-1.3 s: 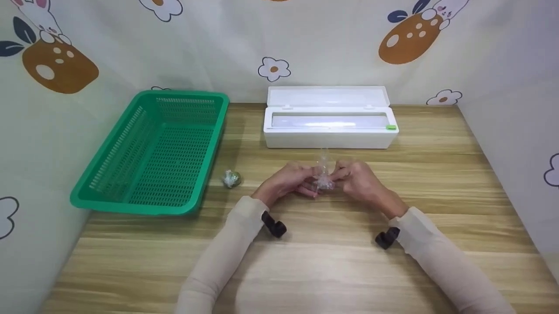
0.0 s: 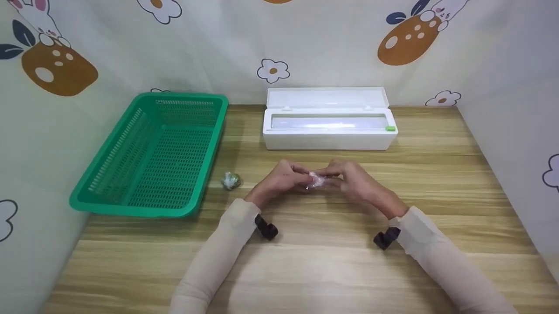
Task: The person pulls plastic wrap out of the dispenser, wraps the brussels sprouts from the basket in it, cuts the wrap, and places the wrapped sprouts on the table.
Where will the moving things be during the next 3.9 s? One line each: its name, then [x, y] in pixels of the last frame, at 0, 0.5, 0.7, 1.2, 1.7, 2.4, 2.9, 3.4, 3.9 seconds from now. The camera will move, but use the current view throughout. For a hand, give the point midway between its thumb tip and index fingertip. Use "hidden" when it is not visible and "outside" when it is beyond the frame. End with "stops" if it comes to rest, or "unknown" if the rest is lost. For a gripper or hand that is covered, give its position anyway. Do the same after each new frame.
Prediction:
plastic-wrapped brussels sprout: [314, 181] [313, 178] [312, 178] [312, 180] [317, 179] [318, 180] [313, 176] [299, 178] hidden
left hand: [312, 181] [309, 179] [309, 180] [311, 180] [313, 178] [314, 174] [307, 177] [292, 178] unknown
right hand: [315, 181] [315, 177] [311, 181] [315, 179] [317, 178] [316, 181] [312, 175] [298, 178] unknown

